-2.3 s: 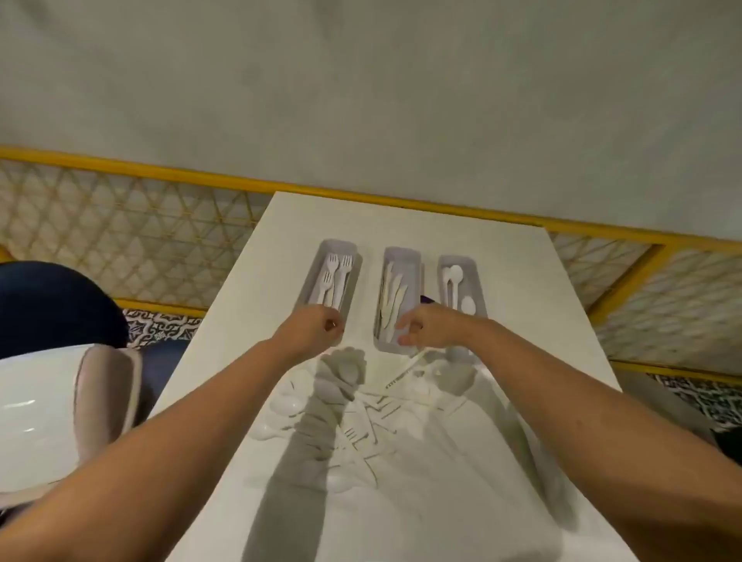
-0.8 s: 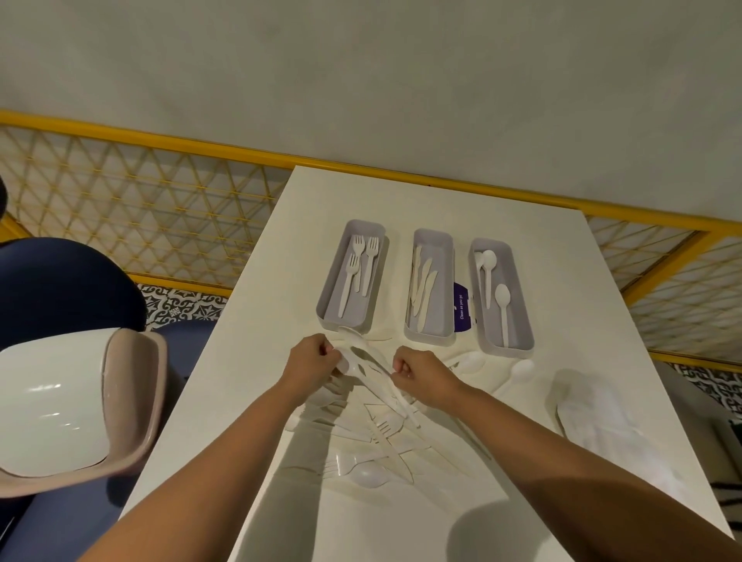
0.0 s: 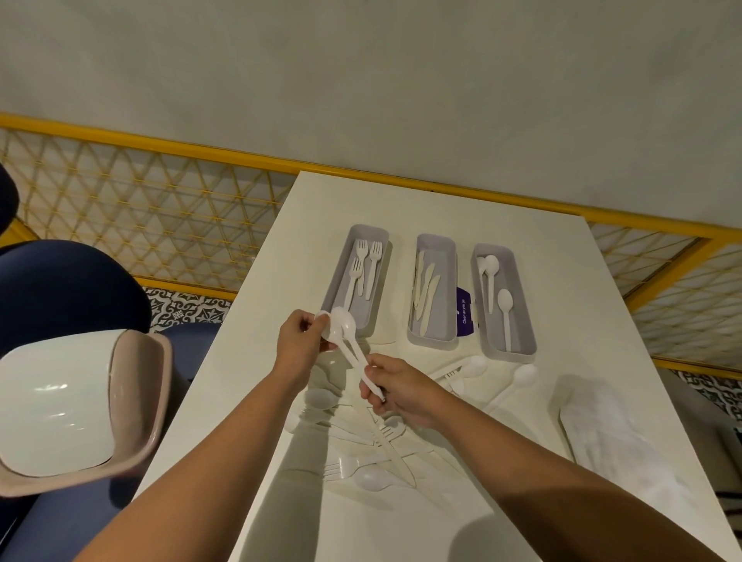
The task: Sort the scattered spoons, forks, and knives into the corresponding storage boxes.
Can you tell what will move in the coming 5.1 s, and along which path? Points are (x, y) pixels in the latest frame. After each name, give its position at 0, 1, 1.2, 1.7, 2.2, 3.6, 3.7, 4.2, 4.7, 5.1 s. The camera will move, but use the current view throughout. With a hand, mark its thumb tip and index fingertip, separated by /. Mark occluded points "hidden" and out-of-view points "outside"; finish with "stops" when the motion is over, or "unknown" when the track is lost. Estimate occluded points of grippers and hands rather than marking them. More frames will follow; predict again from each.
white plastic spoon: (350, 358) (296, 365) (289, 367) (279, 374) (307, 366) (469, 303) (479, 291) (513, 276) (494, 273) (493, 272)
white plastic spoon: (334, 402) hidden hidden (342, 399) (353, 329) (472, 301) (482, 289) (513, 276) (494, 273) (493, 272)
left hand: (322, 316)/(319, 327) (297, 315)/(297, 326) (289, 318)/(290, 328) (282, 325)/(283, 336) (301, 299)/(310, 322) (478, 279)/(480, 282) (482, 269)/(484, 275) (495, 317)/(491, 286) (494, 326)/(490, 287) (480, 315)/(487, 298)
right hand: (365, 371)/(352, 373) (396, 371)/(392, 365) (366, 370)/(360, 369) (345, 399)/(349, 391) (333, 346)/(338, 348) (475, 283)/(469, 294) (477, 287)/(472, 289) (513, 287)/(511, 285) (492, 296)/(495, 290) (492, 299)/(485, 298)

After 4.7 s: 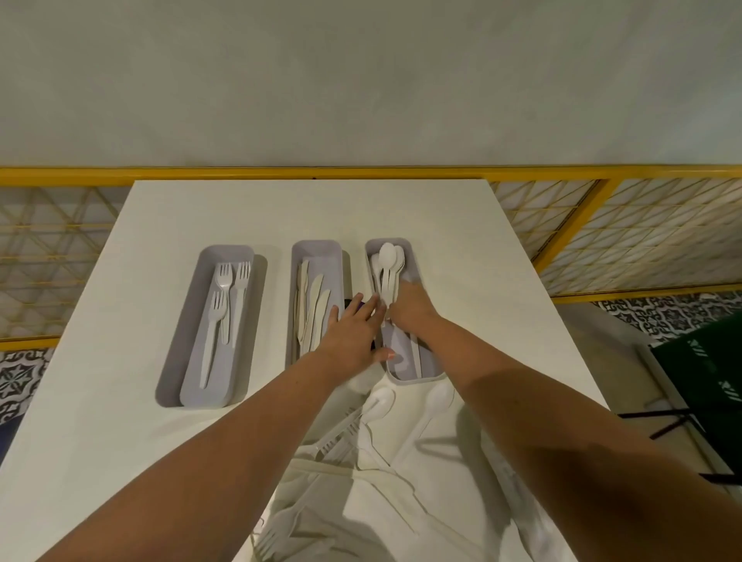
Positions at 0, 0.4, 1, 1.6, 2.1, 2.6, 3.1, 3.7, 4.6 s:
cream plastic knife: hidden hidden hidden (337, 428) (339, 390) (305, 424) (315, 505) (197, 465) (221, 470)
cream plastic knife: hidden hidden hidden hidden (442, 540) (450, 543) (344, 526) (202, 471) (221, 474)
cream plastic knife: hidden hidden hidden hidden (372, 490) (372, 490) (372, 490) (372, 490) (381, 516)
left hand: (393, 348)/(384, 298) (368, 347)/(374, 322) (348, 476)/(348, 453) (341, 430)/(340, 441) (341, 390)/(356, 403) (312, 415)/(330, 437) (320, 477)/(346, 501) (198, 439)/(211, 451) (226, 442)/(234, 460)
right hand: (390, 306)/(394, 295) (380, 322)/(376, 319) (374, 497)/(366, 466) (388, 454)/(393, 408) (433, 538)/(442, 522) (430, 528)/(423, 512) (345, 503)/(352, 519) (318, 544)/(322, 530) (346, 554)/(357, 554)

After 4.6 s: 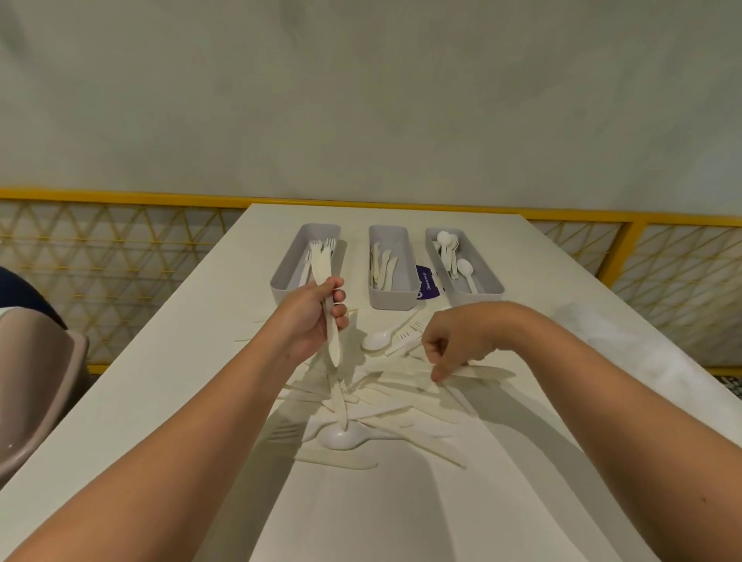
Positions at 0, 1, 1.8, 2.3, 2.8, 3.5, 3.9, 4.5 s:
cream plastic knife: (327, 304) (376, 247) (383, 262) (387, 266) (387, 266) hidden hidden hidden
cream plastic knife: (328, 304) (376, 247) (383, 262) (387, 266) (387, 266) hidden hidden hidden
cream plastic knife: (458, 373) (376, 249) (383, 262) (387, 266) (387, 266) hidden hidden hidden
white plastic spoon: (392, 333) (392, 333) (392, 333) (392, 333) (394, 331) (382, 283) (408, 268) (432, 243)
white plastic spoon: (429, 327) (429, 327) (429, 327) (429, 327) (425, 327) (431, 304) (413, 264) (433, 242)
left hand: (334, 281)/(343, 284) (371, 231)/(389, 243) (362, 275)/(365, 266) (372, 268)/(367, 267) (387, 343)/(368, 335) (367, 262)/(367, 265) (401, 221)/(405, 238) (410, 208)/(420, 215)
right hand: (430, 378)/(442, 367) (378, 258)/(369, 259) (388, 270)/(387, 274) (404, 266)/(410, 275) (442, 324)/(428, 308) (448, 276)/(441, 278) (414, 239)/(417, 227) (429, 234)/(429, 222)

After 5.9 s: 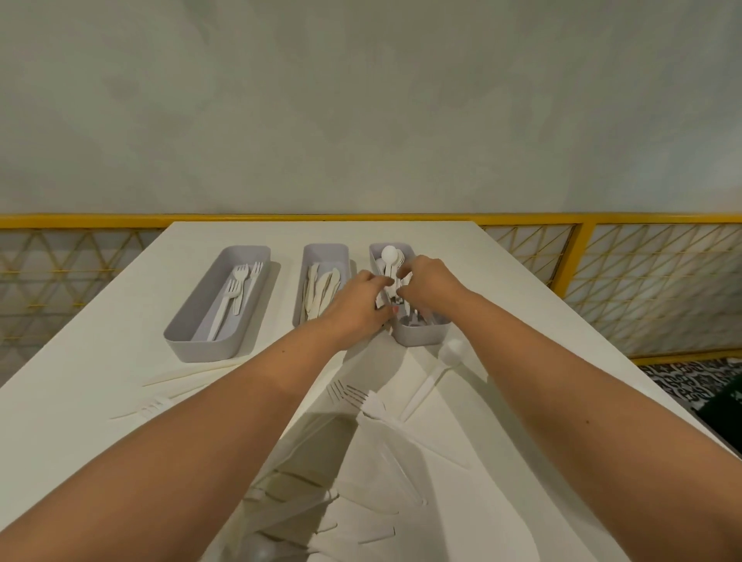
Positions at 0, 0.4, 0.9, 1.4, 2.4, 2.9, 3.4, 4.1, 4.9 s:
white plastic fork: hidden hidden (291, 447) (291, 422) (327, 358) (326, 347) (241, 372) (213, 386) (178, 370)
white plastic fork: (403, 429) (403, 429) (393, 423) (383, 402) (336, 351) (329, 344) (242, 369) (215, 384) (180, 369)
white plastic fork: (383, 446) (383, 446) (383, 446) (383, 446) (383, 446) (383, 446) (383, 446) (323, 399) (204, 404)
left hand: (397, 303)/(394, 276) (356, 355)/(345, 357) (336, 426)/(325, 415) (317, 375)/(309, 386) (346, 361)/(327, 359) (295, 334)/(305, 325) (235, 337)/(248, 343) (229, 339)/(235, 351) (184, 327)/(202, 331)
right hand: (401, 290)/(399, 275) (376, 374)/(387, 368) (383, 427)/(397, 417) (370, 381)/(364, 373) (328, 321)/(317, 329) (321, 325)/(303, 332) (304, 369)/(291, 364) (321, 386)/(313, 376) (179, 347)/(174, 322)

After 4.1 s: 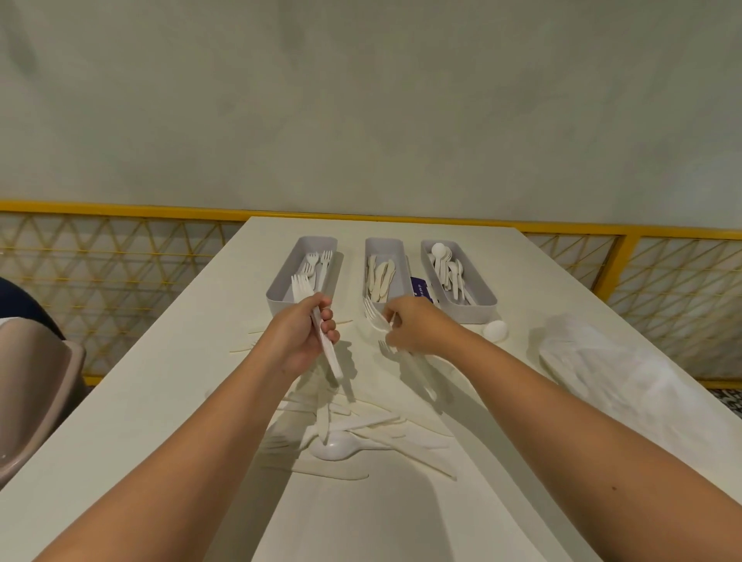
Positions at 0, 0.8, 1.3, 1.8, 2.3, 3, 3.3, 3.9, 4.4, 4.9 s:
white plastic fork: (318, 324) (293, 312) (306, 263) (307, 272) (298, 282) (297, 278) (297, 278) hidden hidden hidden
white plastic fork: (318, 324) (293, 312) (307, 263) (308, 272) (298, 282) (297, 278) (297, 278) hidden hidden hidden
white plastic fork: (397, 342) (318, 333) (307, 263) (308, 272) (298, 282) (297, 278) (297, 278) hidden hidden hidden
cream plastic knife: (322, 408) (322, 408) (322, 408) (322, 408) (322, 408) (325, 407) (344, 362) (324, 327) (316, 335) (323, 291)
cream plastic knife: (295, 326) (295, 326) (295, 326) (295, 326) (295, 326) (295, 326) (295, 326) (295, 326) (311, 332) (320, 289)
cream plastic knife: (275, 339) (275, 339) (275, 339) (275, 339) (275, 339) (275, 339) (275, 339) (275, 339) (272, 351) (268, 316)
left hand: (324, 296)/(330, 303) (291, 285)/(307, 287) (279, 240)/(297, 260) (271, 290)/(277, 281) (271, 290)/(274, 284) (256, 337)/(255, 338) (250, 340)/(257, 337) (238, 345)/(247, 343) (231, 360)/(243, 356) (217, 321)/(229, 325)
right hand: (392, 336)/(385, 330) (296, 294)/(289, 279) (307, 263)/(299, 267) (319, 275)/(304, 271) (294, 271)/(298, 273) (311, 388)/(329, 381) (330, 350)/(338, 356) (332, 333)/(323, 327) (332, 347)/(333, 347) (343, 315)/(335, 312)

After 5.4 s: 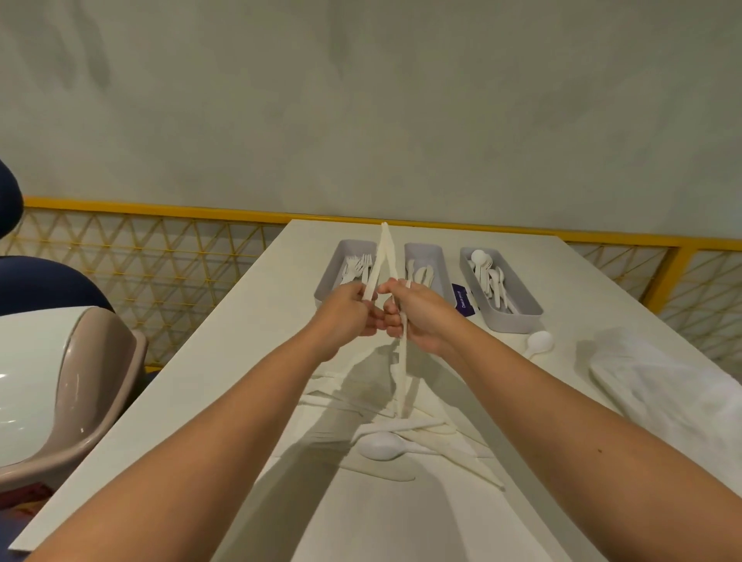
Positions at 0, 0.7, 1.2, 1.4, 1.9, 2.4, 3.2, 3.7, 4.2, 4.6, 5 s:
cream plastic knife: (401, 319) (470, 251) (447, 264) (460, 269) (434, 273) (420, 285) (420, 285) hidden hidden hidden hidden
cream plastic knife: (397, 290) (471, 250) (448, 264) (461, 268) (434, 273) (420, 285) (420, 285) hidden hidden hidden hidden
cream plastic knife: (374, 272) (473, 247) (448, 264) (461, 268) (434, 273) (420, 285) (420, 285) hidden hidden hidden hidden
white plastic spoon: (305, 399) (305, 399) (305, 399) (305, 399) (305, 399) (305, 399) (305, 399) (314, 394) (307, 344) (295, 307) (298, 302)
white plastic spoon: (406, 446) (406, 446) (406, 446) (406, 446) (406, 446) (406, 446) (406, 446) (406, 446) (406, 446) (395, 431) (402, 411)
left hand: (360, 306)/(378, 301) (441, 318)/(450, 342) (424, 295)/(442, 288) (408, 290)/(420, 287) (417, 314)/(412, 285) (406, 296)/(407, 269) (300, 375)/(290, 364) (283, 381)/(281, 376) (269, 306)/(276, 314) (271, 291)/(275, 288) (273, 282)/(281, 278)
right hand: (388, 285)/(380, 293) (467, 234)/(450, 247) (433, 260)/(426, 267) (449, 271)/(442, 271) (437, 279)/(427, 281) (423, 274)/(417, 266) (353, 392)/(348, 392) (389, 462)/(370, 422) (395, 435)/(364, 412) (381, 434)/(384, 415) (390, 394)/(395, 404)

